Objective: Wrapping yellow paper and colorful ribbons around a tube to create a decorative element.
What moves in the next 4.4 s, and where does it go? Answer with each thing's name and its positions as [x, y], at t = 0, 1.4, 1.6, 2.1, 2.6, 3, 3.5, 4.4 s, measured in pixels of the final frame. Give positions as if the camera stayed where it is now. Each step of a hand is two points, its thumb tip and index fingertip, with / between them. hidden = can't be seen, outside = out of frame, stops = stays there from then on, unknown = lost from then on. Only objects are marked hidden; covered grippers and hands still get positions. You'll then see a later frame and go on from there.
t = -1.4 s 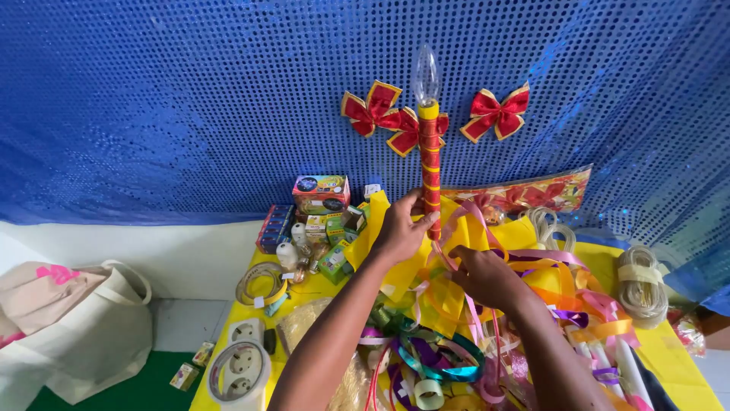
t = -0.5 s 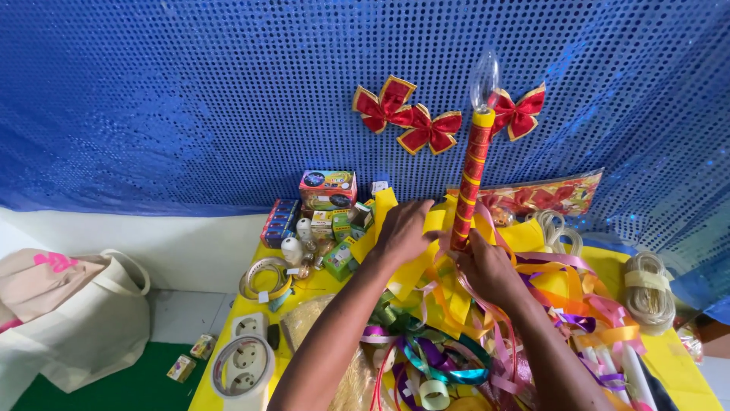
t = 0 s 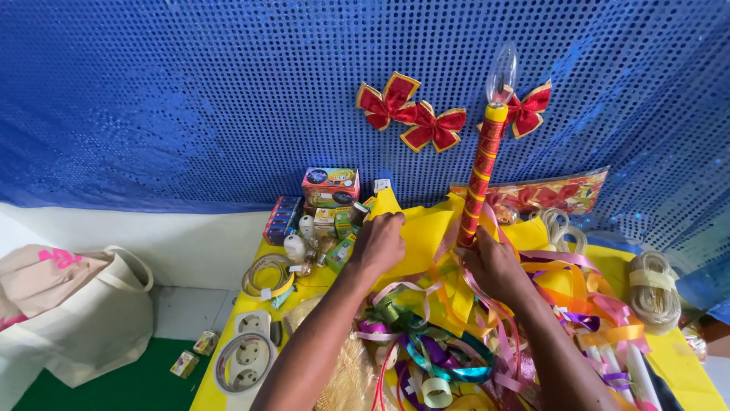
yellow sheet with pink ribbon strip: [415, 237] [416, 247] [420, 246] [416, 239] [389, 219] [376, 217] [363, 220] [359, 233]
left hand: [394, 237]/[402, 226] [431, 240]/[426, 217] [426, 230]/[424, 200] [400, 208]/[404, 202] [356, 200]/[361, 183] [338, 209]/[331, 186] [425, 238]/[432, 233] [427, 251]/[433, 240]
right hand: [458, 251]/[465, 248] [466, 248]/[474, 245] [465, 251]/[478, 246] [471, 250]/[480, 245] [472, 249]/[478, 245] [464, 253]/[473, 247] [460, 254]/[470, 247] [468, 250]/[476, 245]

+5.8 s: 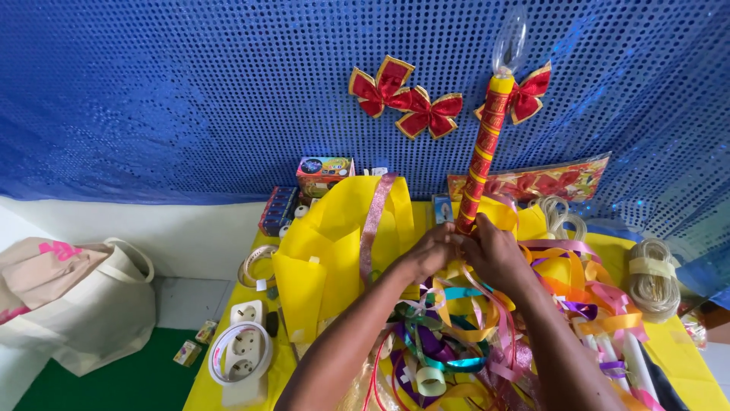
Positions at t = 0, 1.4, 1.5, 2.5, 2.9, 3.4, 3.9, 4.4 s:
red and yellow wrapped tube with bulb: [487, 144] [439, 139] [434, 142] [421, 154] [416, 157] [423, 150] [426, 145] [421, 150]
wide yellow sheet: [500, 217] [500, 217] [500, 217] [463, 233] [468, 223] [522, 212] stops
left hand: [468, 239]/[478, 233] [436, 211]/[427, 192] [430, 210]/[421, 193] [421, 218]/[413, 197] [420, 219]/[411, 199] [432, 208]/[423, 200] [428, 201]/[419, 185] [421, 200]/[417, 188]
right hand: [459, 239]/[467, 235] [425, 245]/[426, 223] [435, 242]/[431, 231] [500, 226]/[513, 205] [511, 230]/[516, 224] [566, 230]/[601, 208] [472, 274]/[471, 263] [463, 287]/[464, 271]

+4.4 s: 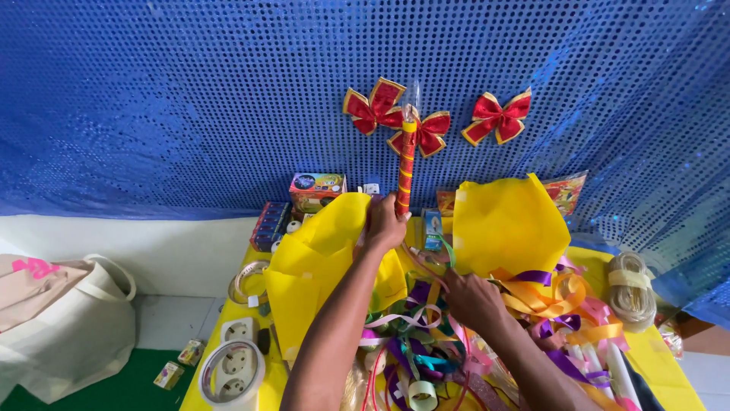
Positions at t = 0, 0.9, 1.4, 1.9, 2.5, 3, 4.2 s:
red and yellow wrapped tube with bulb: [406, 166] [405, 166] [404, 167] [393, 166] [390, 168] [392, 179] [392, 179]
shiny teal ribbon: [431, 357] [431, 357] [431, 357] [431, 357] [431, 357] [431, 357] [457, 313]
left hand: [407, 214]/[403, 202] [406, 216]/[397, 196] [411, 216]/[390, 190] [399, 206]/[389, 192] [420, 217]/[385, 182] [391, 259]/[389, 234] [327, 296]/[315, 269]
right hand: [448, 298]/[448, 283] [436, 288]/[438, 282] [443, 293]/[446, 282] [443, 295]/[447, 284] [443, 290]/[445, 281] [452, 301]/[451, 287] [456, 321]/[467, 309]

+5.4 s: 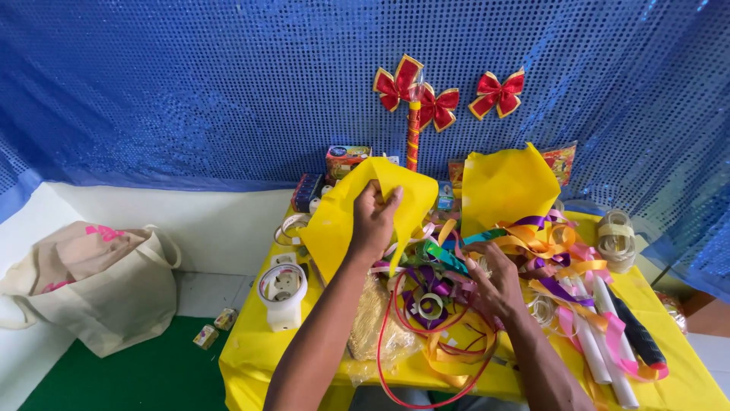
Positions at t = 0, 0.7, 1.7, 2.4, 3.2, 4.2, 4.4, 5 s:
small yellow rectangular sheet: [388, 200] [458, 234] [368, 207] [360, 222] [284, 220] stops
wide yellow sheet: [508, 187] [508, 187] [508, 187] [508, 187] [512, 189] [446, 244] [444, 247] [444, 263]
left hand: [400, 188]/[396, 192] [413, 205]/[402, 193] [314, 204]/[300, 219] [339, 212]/[291, 198] [366, 235]/[368, 224] [377, 243]/[353, 211] [372, 247]/[371, 221] [369, 239]/[379, 234]
right hand: [468, 261]/[463, 250] [471, 262]/[467, 267] [468, 261]/[465, 259] [482, 243]/[479, 242] [541, 195]/[553, 194] [492, 202]/[489, 179] [479, 218]/[476, 196] [484, 234]/[481, 215]

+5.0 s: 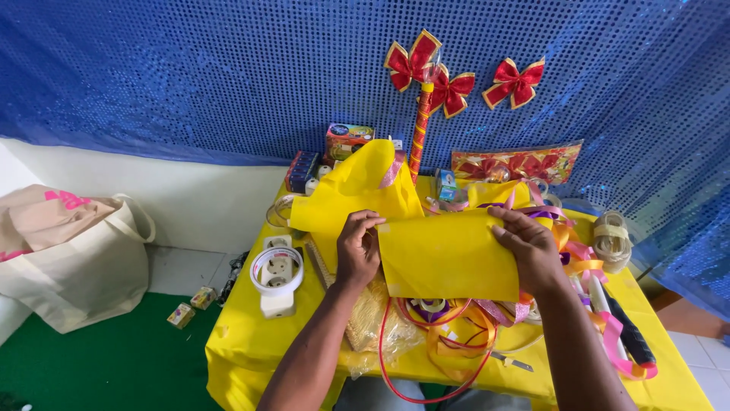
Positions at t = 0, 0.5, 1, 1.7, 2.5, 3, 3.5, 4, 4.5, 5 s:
wide yellow sheet: [451, 257] [428, 195] [393, 221] [373, 230] [361, 253] [370, 256] [381, 229] [376, 221] [377, 223] [388, 233]
left hand: [374, 227]/[385, 222] [399, 243]/[400, 251] [386, 237]/[389, 227] [332, 219]/[328, 206] [363, 221]/[370, 208] [365, 230]/[363, 210] [350, 213]/[349, 214] [336, 206]/[334, 210] [337, 207]/[340, 209] [355, 210]/[359, 209]
right hand: [495, 229]/[492, 210] [475, 233]/[489, 187] [417, 289]/[406, 263] [465, 274]/[459, 259] [422, 281]/[423, 266] [399, 261]/[400, 243] [460, 239]/[459, 223] [467, 274]/[460, 265] [473, 264]/[471, 262] [470, 268]/[470, 268]

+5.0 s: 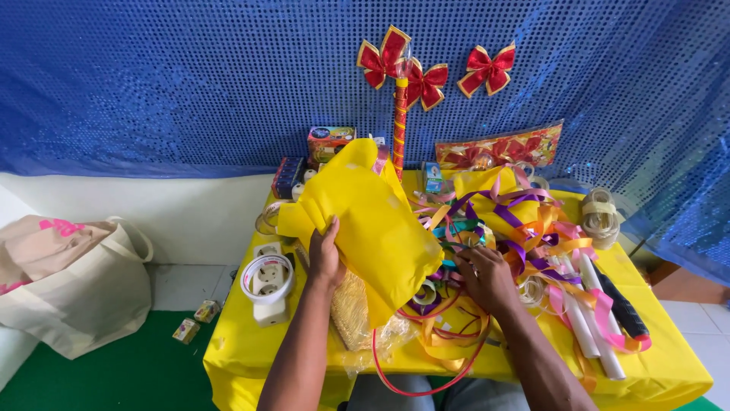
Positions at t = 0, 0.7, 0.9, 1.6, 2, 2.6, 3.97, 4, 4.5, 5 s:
wide yellow sheet: [371, 232] [369, 234] [370, 234] [377, 237] [388, 244] [393, 244] [346, 225] [346, 225] [352, 224] [351, 229]
shiny teal ribbon: [456, 243] [455, 243] [457, 244] [462, 232] [462, 232] [462, 232] [464, 242] [467, 241] [463, 241] [440, 251]
left hand: [336, 213]/[341, 212] [333, 215]/[338, 208] [336, 215]/[340, 209] [342, 218]/[349, 215] [348, 220]/[355, 218] [357, 223]/[364, 224] [312, 207]/[306, 197] [312, 206]/[306, 196] [318, 210]/[313, 198] [317, 214]/[314, 203]
right hand: [457, 259]/[457, 259] [455, 261]/[457, 261] [455, 261]/[456, 260] [459, 252]/[442, 245] [450, 257]/[447, 253] [456, 257]/[453, 256] [486, 241]/[485, 234] [490, 238]/[490, 232] [509, 244]/[504, 241] [441, 265]/[438, 262]

